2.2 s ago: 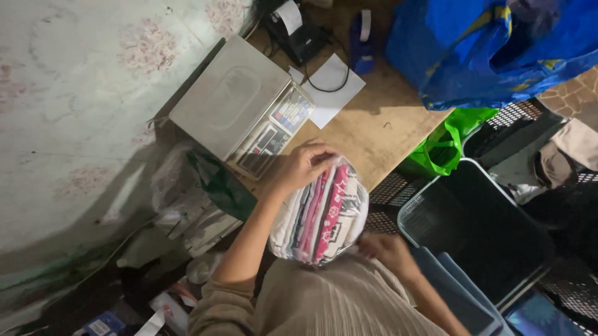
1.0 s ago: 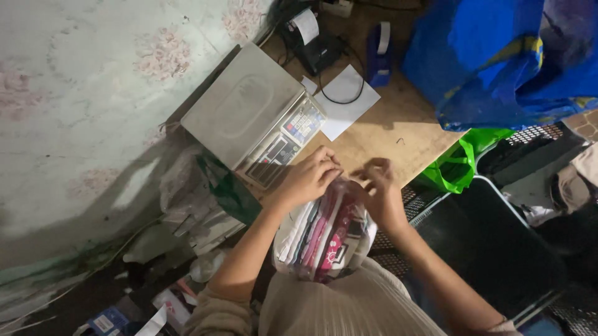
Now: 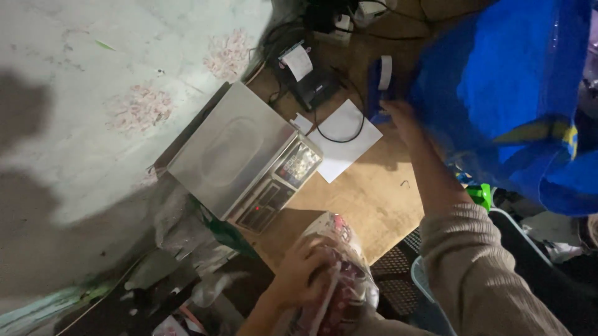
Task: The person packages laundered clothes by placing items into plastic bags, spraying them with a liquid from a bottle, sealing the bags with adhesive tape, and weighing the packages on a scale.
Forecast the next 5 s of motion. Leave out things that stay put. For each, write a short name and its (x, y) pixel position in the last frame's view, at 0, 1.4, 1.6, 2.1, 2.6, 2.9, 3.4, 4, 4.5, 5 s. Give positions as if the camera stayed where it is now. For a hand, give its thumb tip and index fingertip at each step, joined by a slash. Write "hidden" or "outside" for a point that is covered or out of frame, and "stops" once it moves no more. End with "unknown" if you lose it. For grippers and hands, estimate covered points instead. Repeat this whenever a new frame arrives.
plastic-wrapped bundle of folded clothes: (332, 275) (332, 307) (333, 314) (335, 300) (312, 278) (291, 257) (366, 311) outside (500, 321) (481, 296)
bright green tote bag: (479, 196) (479, 196) (479, 196) (479, 196) (479, 196) (479, 196) (479, 196) (479, 196) (453, 170) (501, 188)
left hand: (329, 271)/(331, 260) (342, 262)/(340, 253) (336, 261)/(340, 252) (355, 283)/(336, 259) (260, 277)/(267, 271) (257, 255)/(275, 253) (367, 282)/(337, 275) (533, 275)/(522, 286) (451, 195)/(455, 172) (507, 192)/(508, 181)
right hand: (382, 101)/(382, 102) (370, 265)/(362, 256) (347, 291)/(348, 269) (352, 249)/(339, 232) (348, 221)/(344, 209) (348, 259)/(352, 243) (425, 327)/(400, 300) (486, 332)/(461, 306) (490, 271)/(469, 257) (475, 250)/(457, 238)

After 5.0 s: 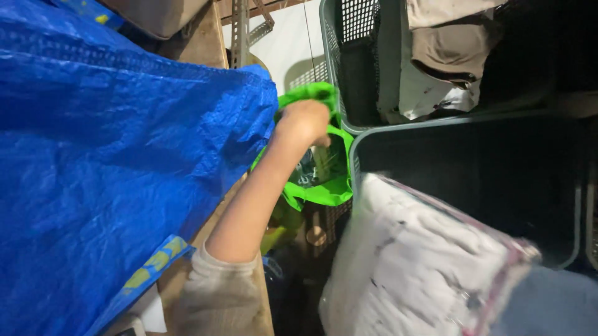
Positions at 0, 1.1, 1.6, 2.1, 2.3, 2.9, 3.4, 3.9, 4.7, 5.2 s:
plastic-wrapped bundle of folded clothes: (420, 266) (298, 155) (305, 123) (302, 136) (305, 159) (304, 133) (305, 136) (297, 140) stops
bright green tote bag: (313, 149) (315, 136) (309, 154) (311, 156) (309, 151) (297, 141) (282, 136) (274, 134) (264, 148) (264, 148)
empty grey-green laundry basket: (467, 182) (467, 182) (467, 182) (467, 182) (467, 182) (467, 182) (467, 182) (467, 182) (467, 202) (490, 207)
left hand: (324, 144)/(317, 129) (398, 172)/(402, 169) (300, 186)/(296, 184) (294, 200)/(307, 199) (299, 205)/(308, 199) (288, 186)/(297, 182) (296, 169)/(286, 165) (298, 171)/(274, 160) (330, 220)/(324, 209) (371, 226)/(367, 209)
right hand: (368, 222)/(351, 221) (339, 153)/(327, 150) (335, 119)/(323, 116) (292, 180)/(296, 140) (314, 208)/(305, 188) (313, 189)/(307, 178) (300, 155)/(303, 152) (336, 174)/(336, 172) (384, 261)/(383, 258) (381, 263)/(379, 261)

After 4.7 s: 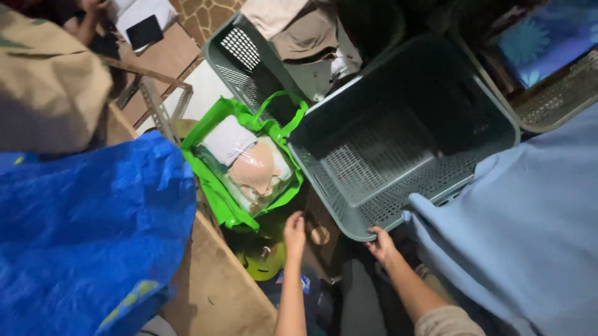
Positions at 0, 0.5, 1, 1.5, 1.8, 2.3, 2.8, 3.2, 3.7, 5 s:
empty grey-green laundry basket: (400, 140) (406, 135) (478, 171) outside outside outside outside outside stops
stack of folded laundry with blue floral cloth: (547, 39) (547, 39) (547, 39) (547, 39) (547, 39) (547, 39) (547, 39) (547, 39) (547, 39) (504, 68)
left hand: (302, 215)/(295, 209) (327, 201)/(321, 190) outside/(264, 281) (239, 279)/(244, 186) (96, 121)/(118, 46) outside outside outside (446, 66)/(452, 66) (470, 31)/(471, 19)
right hand: (366, 224)/(365, 222) (355, 226)/(355, 225) (355, 330)/(362, 297) (447, 285)/(455, 219) (424, 45)/outside (409, 128)/(414, 120) (401, 143)/(396, 145) (393, 140)/(386, 148) (490, 104)/(482, 105) (503, 90)/(501, 99)

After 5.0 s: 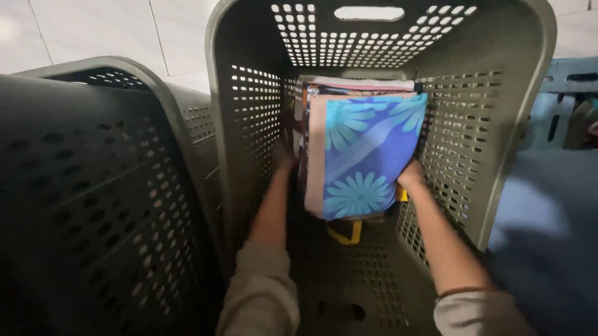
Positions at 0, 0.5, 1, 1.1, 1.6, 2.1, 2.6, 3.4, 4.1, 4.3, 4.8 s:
stack of folded laundry with blue floral cloth: (363, 154) (354, 193) outside outside hidden hidden hidden hidden hidden hidden hidden
left hand: (296, 143)/(283, 131) (283, 171)/(282, 166) outside/(259, 334) outside unknown
right hand: (387, 157)/(395, 152) (404, 209)/(403, 202) outside outside unknown

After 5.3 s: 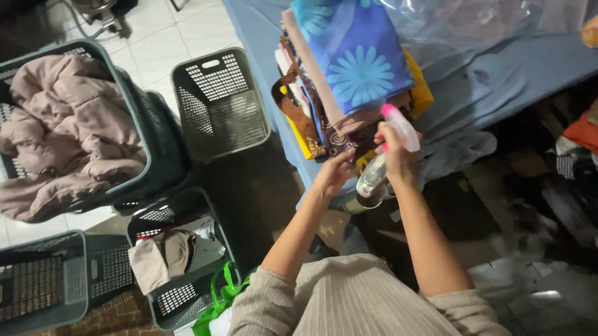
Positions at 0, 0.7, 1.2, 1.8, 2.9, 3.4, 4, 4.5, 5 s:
stack of folded laundry with blue floral cloth: (348, 63) (350, 63) (353, 59) (353, 58) (357, 47) (354, 56) stops
clear spray bottle with pink nozzle: (385, 154) (352, 195) (371, 183) (375, 176) (373, 172) (429, 154) (417, 28) outside (444, 52)
left hand: (347, 152)/(351, 148) (341, 115)/(351, 109) (339, 101)/(352, 97) (339, 94)/(360, 93) (344, 79)/(366, 74) (326, 136)/(319, 151) (350, 27)/(325, 8) (316, 16)/(284, 5) (271, 112)/(280, 107)
right hand: (383, 124)/(381, 114) (357, 170)/(356, 163) (372, 160)/(368, 154) (379, 152)/(374, 151) (369, 155)/(368, 148) (422, 133)/(420, 127) (389, 27)/(388, 35) outside (424, 45)/(420, 51)

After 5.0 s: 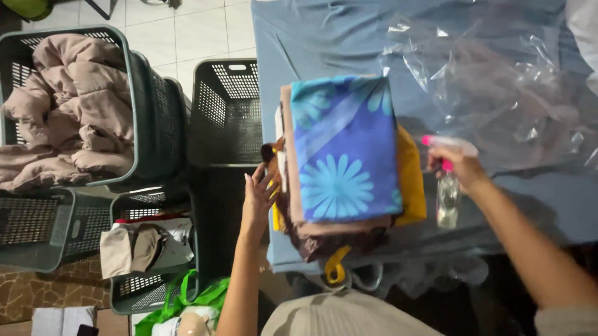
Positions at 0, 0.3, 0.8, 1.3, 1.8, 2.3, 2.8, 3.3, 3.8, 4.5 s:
clear spray bottle with pink nozzle: (448, 177) (390, 281) (288, 272) (489, 257) outside stops
empty clear plastic bag: (491, 103) (491, 103) (491, 103) (491, 103) (491, 103) (511, 136) (456, 171) (464, 223) (458, 234) (472, 215)
left hand: (246, 176)/(263, 165) (208, 221)/(227, 206) (207, 249)/(222, 234) (320, 188)/(323, 168) (422, 119)/(411, 98) (439, 153)/(441, 123) (425, 221)/(426, 185) (414, 236)/(397, 233) (415, 198)/(421, 174) (484, 143)/(474, 140)
right hand: (436, 151)/(431, 153) (383, 254)/(387, 251) (286, 244)/(289, 243) (477, 230)/(478, 231) (590, 185)/outside (560, 163)/(564, 161) (450, 127)/(429, 102) (423, 155)/(411, 144) (448, 197)/(456, 194) (555, 200)/(554, 178)

